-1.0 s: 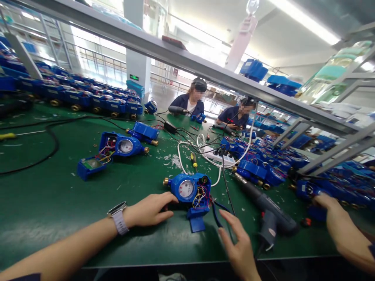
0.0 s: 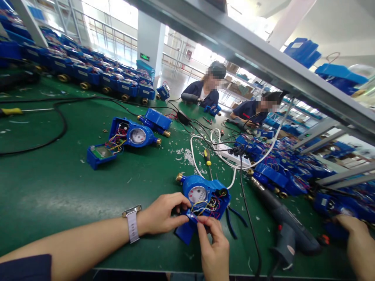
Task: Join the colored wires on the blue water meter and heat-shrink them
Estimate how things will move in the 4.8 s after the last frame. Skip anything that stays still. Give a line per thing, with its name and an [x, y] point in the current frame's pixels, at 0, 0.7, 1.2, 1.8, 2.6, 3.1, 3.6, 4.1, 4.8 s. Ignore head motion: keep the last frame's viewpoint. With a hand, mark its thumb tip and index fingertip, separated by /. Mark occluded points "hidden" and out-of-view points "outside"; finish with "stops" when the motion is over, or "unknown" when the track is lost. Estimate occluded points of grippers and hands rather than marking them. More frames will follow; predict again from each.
blue water meter with colored wires: [204, 197] [199, 203] stops
left hand: [187, 218]/[190, 209] [191, 241]/[186, 237] [192, 242]/[188, 240] [191, 242]/[189, 241] [193, 244]/[188, 242] stops
right hand: [201, 222]/[197, 222] [195, 240]/[191, 242] [198, 239]/[194, 240] [202, 248]/[200, 242] [196, 238]/[192, 245] [201, 241]/[197, 244] [195, 241]/[190, 239] [193, 240]/[190, 241] [195, 241]/[190, 243]

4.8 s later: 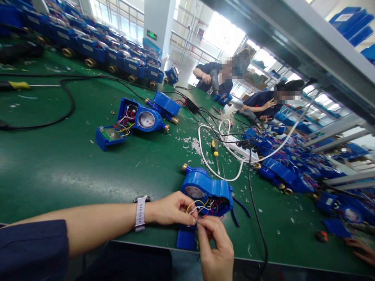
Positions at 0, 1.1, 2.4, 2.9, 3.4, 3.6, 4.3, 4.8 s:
left hand: [200, 227]/[193, 223] [202, 222]/[194, 220] [195, 235]/[185, 224] [195, 222]/[192, 224] [199, 222]/[192, 223] [201, 219]/[191, 220] [203, 215]/[192, 221] [201, 216]/[190, 219]
right hand: [202, 226]/[198, 228] [203, 224]/[200, 225] [204, 228]/[204, 217] [207, 226]/[204, 226] [203, 222]/[196, 224] [203, 222]/[195, 220] [203, 216]/[197, 224] [201, 221]/[197, 224]

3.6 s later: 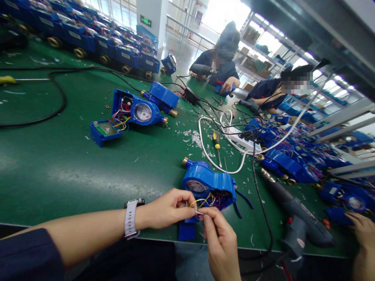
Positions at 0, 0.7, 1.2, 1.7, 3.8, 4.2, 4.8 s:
left hand: [203, 213]/[193, 214] [205, 209]/[194, 215] [203, 210]/[192, 214] [203, 213]/[193, 214] [188, 213]/[186, 216] [190, 213]/[189, 217] [197, 215]/[192, 213]

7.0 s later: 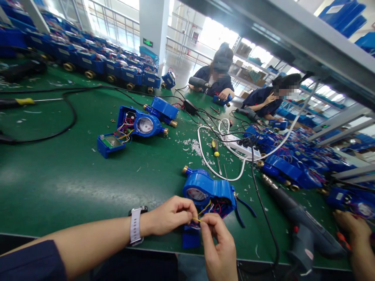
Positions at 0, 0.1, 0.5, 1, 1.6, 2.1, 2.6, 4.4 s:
left hand: [197, 220]/[193, 225] [196, 224]/[193, 225] [196, 225]/[194, 226] [195, 225]/[194, 227] [193, 225]/[193, 228] [192, 226]/[196, 230] [195, 217]/[198, 221] [184, 218]/[183, 217]
right hand: [204, 222]/[198, 227] [204, 222]/[199, 227] [203, 224]/[198, 226] [205, 225]/[200, 222] [203, 226]/[197, 222] [201, 227]/[194, 224] [221, 232]/[217, 232] unknown

